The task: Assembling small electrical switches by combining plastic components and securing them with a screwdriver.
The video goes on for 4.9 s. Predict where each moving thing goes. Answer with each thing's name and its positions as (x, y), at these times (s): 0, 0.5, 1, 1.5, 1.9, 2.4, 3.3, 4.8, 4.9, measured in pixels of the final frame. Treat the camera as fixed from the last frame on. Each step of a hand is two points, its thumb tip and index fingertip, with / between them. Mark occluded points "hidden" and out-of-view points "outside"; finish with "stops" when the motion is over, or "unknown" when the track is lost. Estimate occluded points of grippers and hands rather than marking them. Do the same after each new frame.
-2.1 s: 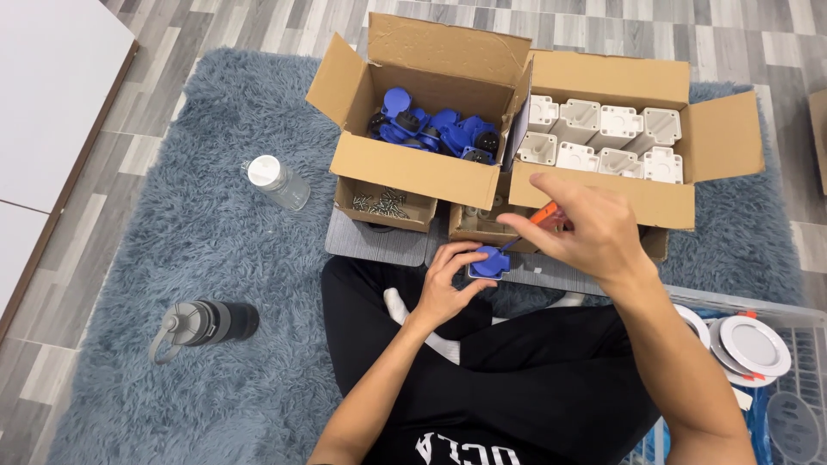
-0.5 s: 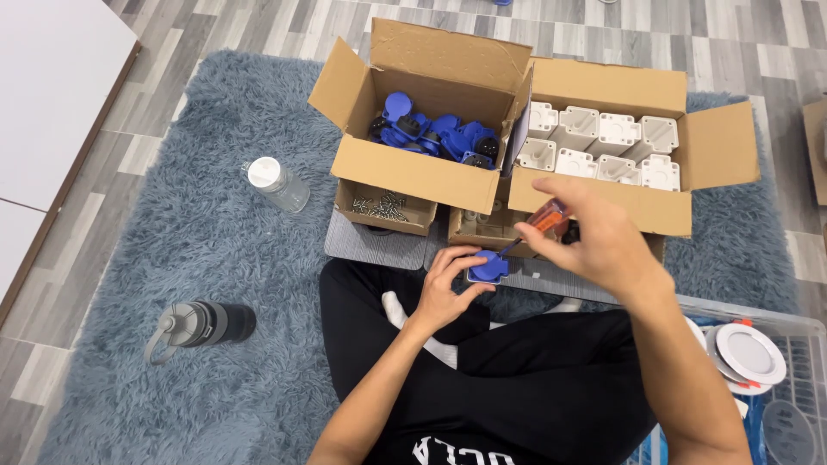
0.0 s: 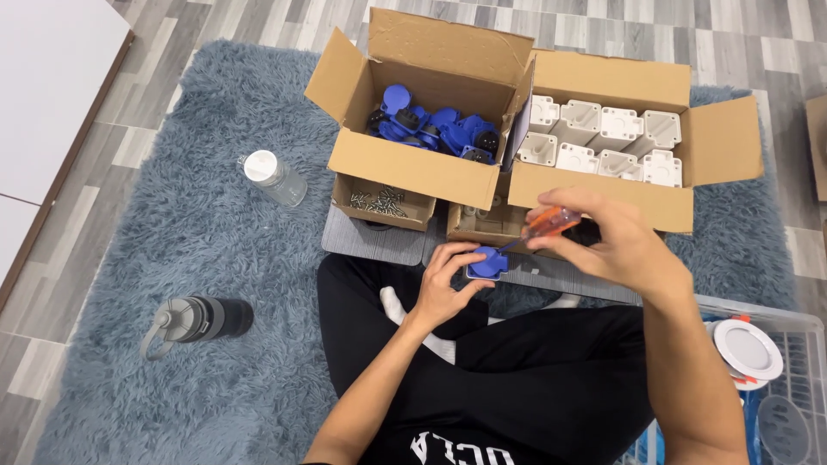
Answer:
orange-handled screwdriver: (540, 226) (578, 212) (450, 214) (479, 221) (504, 242) (529, 268) (545, 307) (568, 300) (573, 298)
small metal screw: hidden hidden hidden hidden (411, 201) (407, 233) (428, 280) (448, 299) (455, 305)
left hand: (494, 280)/(486, 254) (493, 284)/(486, 258) (493, 274)/(483, 258) (498, 276)/(492, 250) (492, 288)/(468, 251) (414, 258)/(402, 237) (423, 286)/(426, 272) (447, 308)/(448, 301) (454, 313)/(453, 306)
right hand: (535, 244)/(538, 199) (584, 205)/(645, 166) (446, 223)/(465, 219) (478, 228)/(503, 222) (514, 252)/(548, 248) (555, 279)/(591, 274) (574, 321)/(601, 306) (598, 308)/(637, 272) (604, 305)/(652, 267)

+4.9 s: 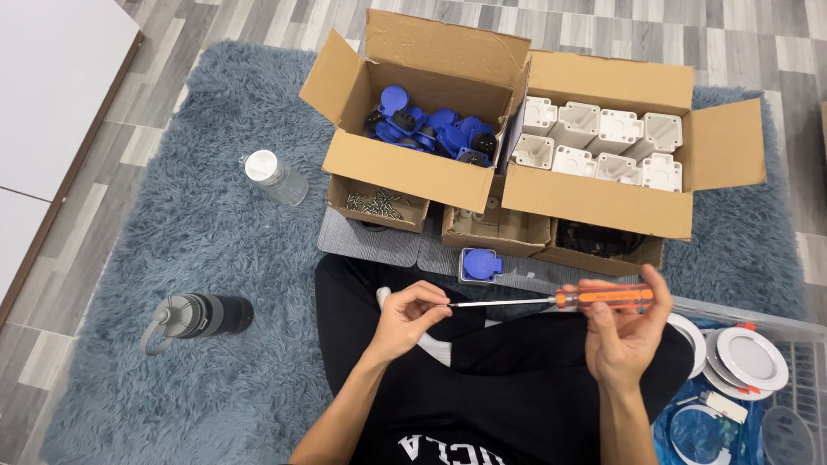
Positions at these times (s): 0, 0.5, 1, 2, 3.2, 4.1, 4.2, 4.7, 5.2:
orange-handled screwdriver: (566, 298) (592, 286) (599, 279) (581, 257) (552, 263) (547, 267) (545, 265) (540, 267) (545, 262)
small metal screw: (447, 305) (474, 307) (486, 306) (497, 272) (490, 279) stops
left hand: (446, 313)/(446, 306) (469, 316)/(469, 308) (490, 317)/(488, 297) (492, 290)/(478, 256) stops
right hand: (597, 306)/(645, 268) (625, 294)/(689, 254) (627, 285)/(704, 244) (592, 267)/(652, 233) (526, 247)/(577, 216) (527, 258)/(561, 238) (524, 250)/(570, 225) (552, 287)/(552, 218) (514, 249)/(554, 209)

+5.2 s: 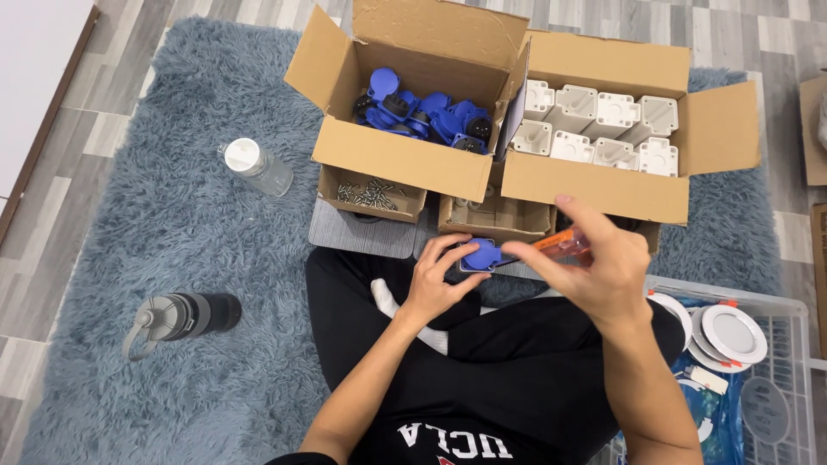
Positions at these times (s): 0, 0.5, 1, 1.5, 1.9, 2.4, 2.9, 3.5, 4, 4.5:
orange-handled screwdriver: (548, 247) (541, 259) (545, 258) (542, 260) (547, 260) (537, 265) (534, 256) stops
right hand: (515, 233)/(558, 192) (550, 272)/(550, 210) (510, 245)/(555, 215) (548, 281)/(552, 220) (514, 244)/(558, 219) (549, 288)/(539, 235) (530, 269)/(529, 222) (521, 257)/(539, 217) (531, 264)/(540, 218) (515, 255)/(540, 223)

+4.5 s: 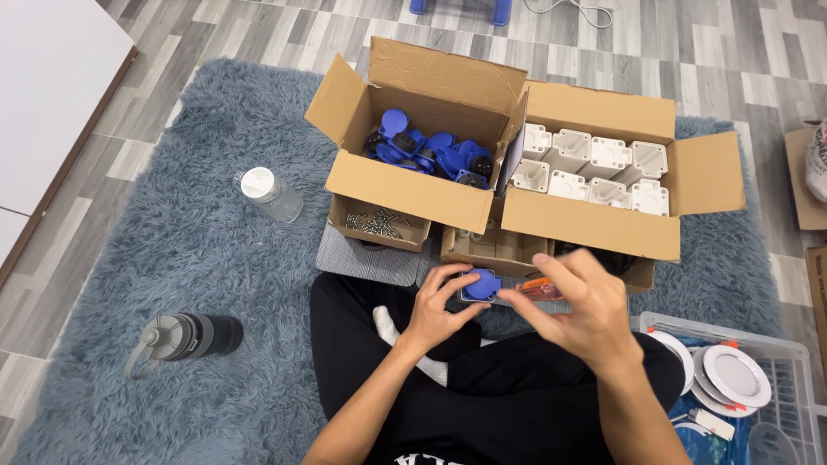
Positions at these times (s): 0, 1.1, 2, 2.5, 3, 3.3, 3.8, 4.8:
orange-handled screwdriver: (534, 287) (534, 293) (539, 275) (490, 263) (468, 253) (450, 242) (507, 281) (543, 326)
small metal screw: hidden hidden hidden hidden hidden hidden (407, 234) (438, 306)
left hand: (487, 302)/(480, 275) (487, 307)/(480, 277) (488, 305)/(480, 276) (479, 299)/(483, 272) (483, 297)/(485, 272) (484, 300)/(480, 285) (470, 304)/(463, 272) (438, 313)/(441, 304)
right hand: (512, 284)/(535, 254) (550, 313)/(533, 281) (547, 286)/(606, 280) (488, 276)/(526, 262) (472, 267)/(501, 253) (448, 253)/(466, 247) (523, 298)/(570, 300) (571, 339)/(603, 327)

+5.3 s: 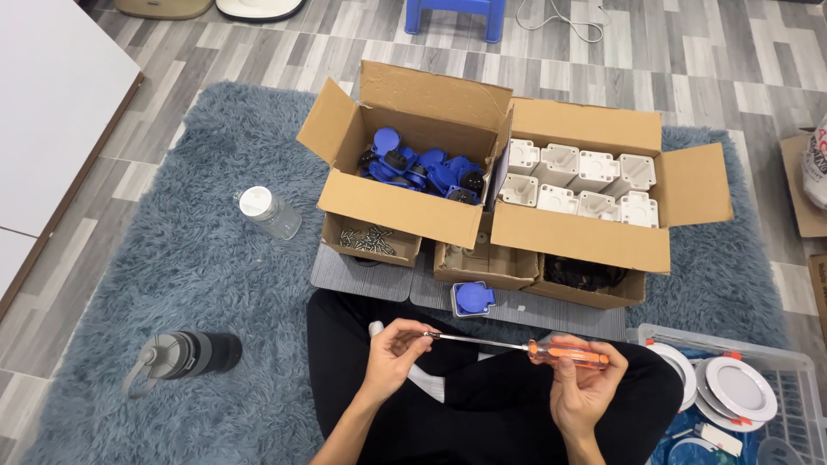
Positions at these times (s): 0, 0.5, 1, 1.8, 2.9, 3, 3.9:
orange-handled screwdriver: (535, 349) (534, 349) (513, 355) (416, 314) (448, 296) (452, 296) (467, 298)
small metal screw: (428, 333) (425, 337) (427, 368) (442, 350) (461, 323) (463, 320) hidden
left hand: (428, 342)/(428, 331) (428, 343)/(427, 335) (450, 384)/(448, 342) (436, 329)/(405, 281) (467, 313)/(454, 278) (463, 307)/(461, 275) (479, 304)/(488, 270)
right hand: (563, 360)/(593, 345) (557, 360)/(590, 344) (533, 359)/(566, 327) (476, 324)/(483, 299) (473, 322)/(479, 304) stops

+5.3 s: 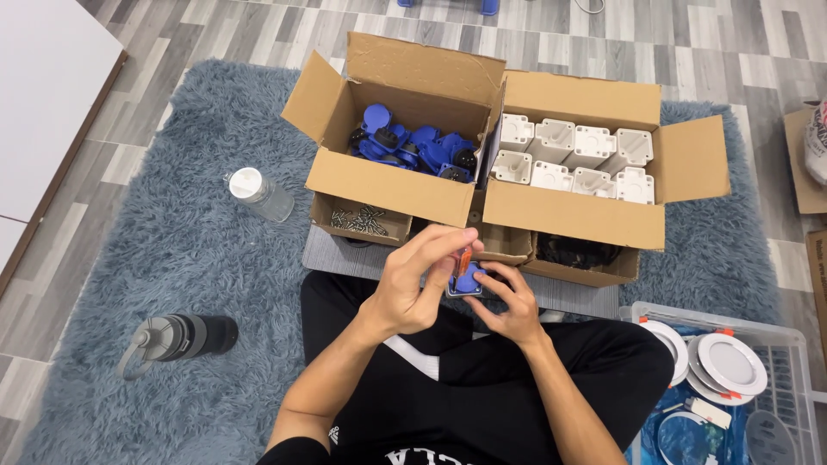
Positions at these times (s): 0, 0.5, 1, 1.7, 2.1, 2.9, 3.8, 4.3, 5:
left hand: (454, 258)/(479, 231) (466, 265)/(478, 231) (484, 285)/(480, 238) (471, 271)/(481, 240) (475, 276)/(478, 241) (475, 275)/(476, 242) (483, 290)/(480, 245) (481, 284)/(483, 250) (464, 271)/(481, 241)

